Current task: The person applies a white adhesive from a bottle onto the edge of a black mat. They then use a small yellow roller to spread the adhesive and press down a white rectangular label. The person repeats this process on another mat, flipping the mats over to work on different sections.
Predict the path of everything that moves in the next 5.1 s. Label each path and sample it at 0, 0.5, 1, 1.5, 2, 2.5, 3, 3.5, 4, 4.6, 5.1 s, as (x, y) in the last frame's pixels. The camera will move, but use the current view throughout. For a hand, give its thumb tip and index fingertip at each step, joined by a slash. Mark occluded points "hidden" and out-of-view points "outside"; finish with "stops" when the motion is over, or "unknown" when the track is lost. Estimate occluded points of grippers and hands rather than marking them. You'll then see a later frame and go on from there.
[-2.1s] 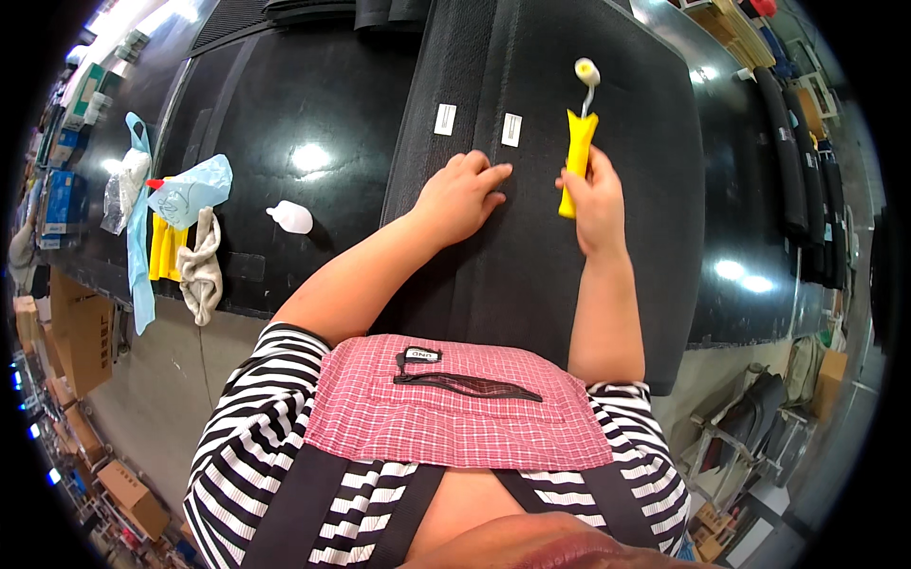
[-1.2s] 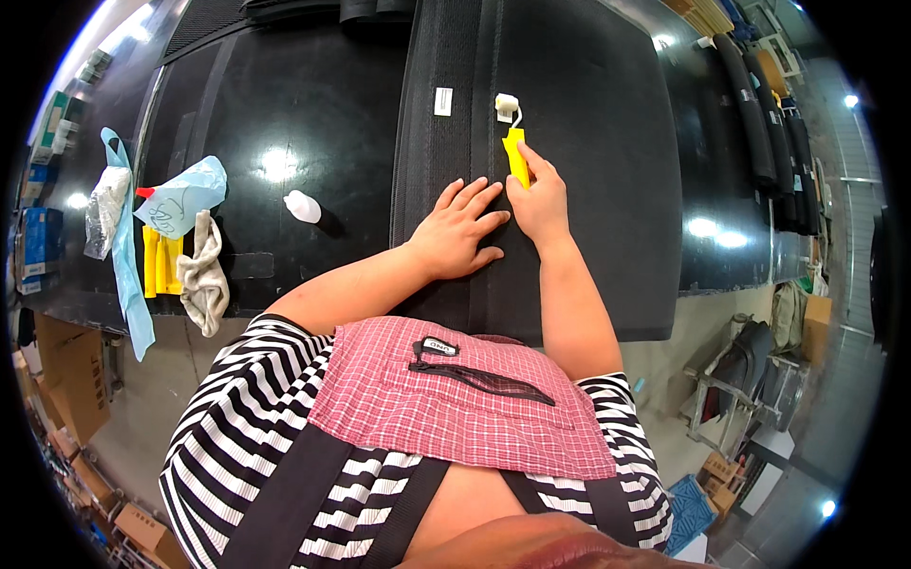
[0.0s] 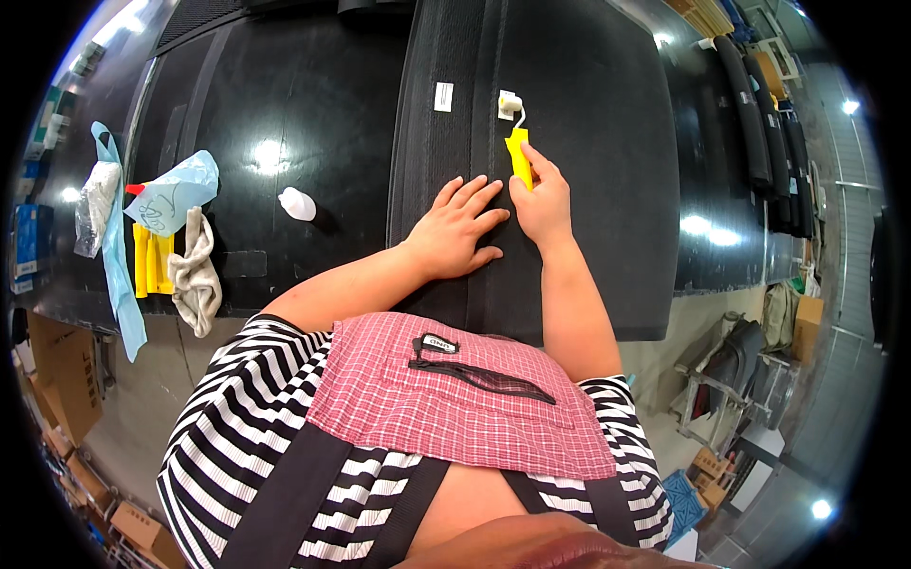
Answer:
small yellow-handled roller: (518, 147) (522, 129) (457, 141) (455, 123) (457, 128) (454, 111) (452, 143) (455, 156) (459, 196) (292, 254) (250, 265)
left hand: (497, 249)/(504, 211) (497, 251)/(505, 212) (498, 252)/(503, 208) (502, 253)/(504, 209) (501, 254)/(505, 208) (504, 253)/(506, 209) (501, 252)/(504, 208) (501, 248)/(503, 210) (451, 228)/(461, 215) (317, 292)/(306, 256) (263, 288)/(253, 269)
right hand: (518, 176)/(525, 146) (521, 156)/(527, 129) (459, 173)/(463, 136) (454, 150)/(458, 115) (463, 156)/(467, 119) (455, 141)/(460, 106) (456, 173)/(461, 137) (462, 185)/(467, 146) (454, 240)/(471, 184) (339, 311)/(337, 241) (405, 290)/(402, 268)

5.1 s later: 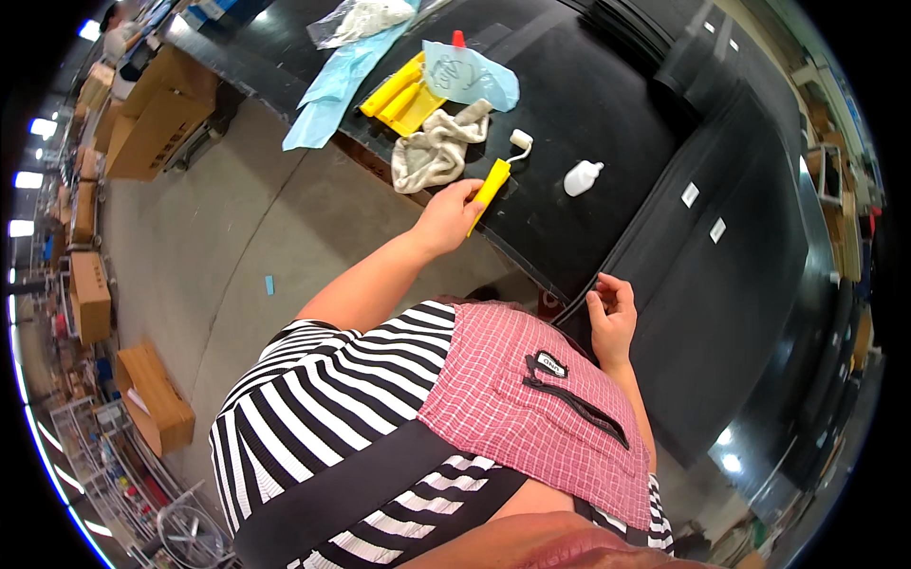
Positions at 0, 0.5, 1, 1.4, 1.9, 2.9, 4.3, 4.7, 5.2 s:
small yellow-handled roller: (494, 179) (508, 166) stops
black mat with white label: (729, 292) (729, 292) (723, 312) (712, 298) (727, 317) (813, 404) (712, 287) (719, 287) (828, 274)
stack of black mats with white label: (666, 228) (666, 228) (660, 219) (650, 221) (683, 263) (697, 309) (640, 214) (661, 219) (789, 156)
left hand: (481, 204)/(482, 184) (526, 220)/(526, 204) (639, 251)/(619, 246) (622, 251)/(609, 203) (690, 294)/(681, 304) (615, 262)/(618, 247) (639, 238)/(612, 224) (670, 269)/(669, 241) (818, 240)/(822, 198)
right hand: (589, 295)/(599, 279) (650, 367)/(659, 361) (711, 443)/(719, 449) (718, 406)/(722, 409) (624, 406)/(674, 370) (820, 489)/(819, 493) (740, 404)/(729, 400) (757, 383)/(751, 378) (845, 381)/(847, 372)

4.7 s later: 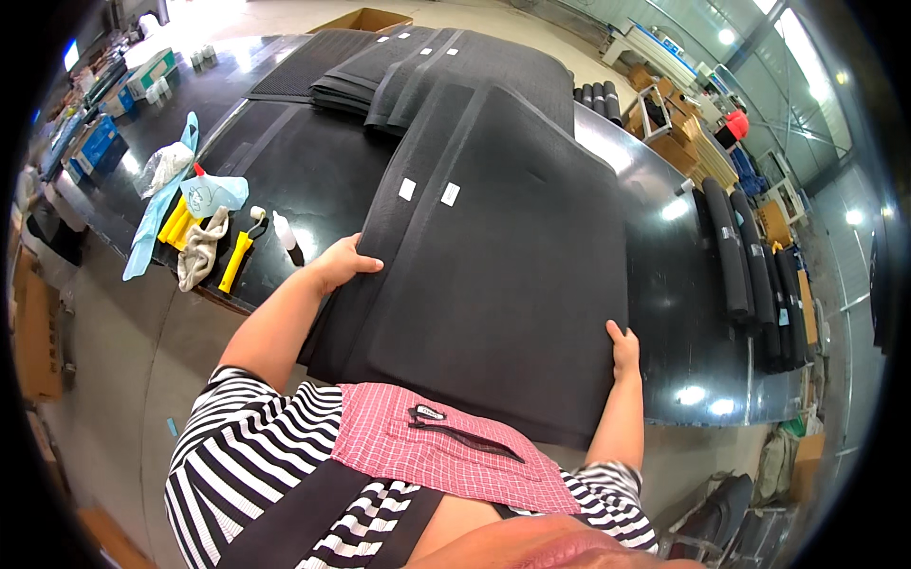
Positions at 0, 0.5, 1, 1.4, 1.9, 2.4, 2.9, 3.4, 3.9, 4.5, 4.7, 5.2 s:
black mat with white label: (505, 263) (590, 160) (482, 84) (490, 88) (490, 88) (490, 88) (490, 88) (490, 88) (504, 31) (498, 92) stops
stack of black mats with white label: (391, 235) (431, 97) (396, 59) (407, 71) stops
light blue paper with handwriting: (214, 192) (214, 192) (214, 192) (214, 192) (214, 192) (214, 192) (204, 150) (352, 52) (447, 63) (416, 63) (409, 54) (409, 54)
left hand: (382, 265)/(385, 246) (429, 124)/(432, 92) (433, 19)/outside (452, 286)/(457, 270) (252, 243)/(252, 242) (192, 204)/(178, 182) (186, 158)/(184, 151) (337, 61)/(329, 62) (421, 64)/(429, 61) (392, 78)/(404, 75) (374, 90)/(390, 80) (336, 280)/(367, 264)
right hand: (611, 320)/(606, 321) (697, 225)/(701, 218) (589, 110)/(598, 106) (478, 277)/(474, 263) (461, 312)/(454, 301) (412, 306)/(410, 298) (423, 163)/(424, 159) (420, 108)/(427, 90) (492, 34)/(495, 42) (425, 125)/(430, 115) (417, 146)/(421, 126) (401, 276)/(403, 269)

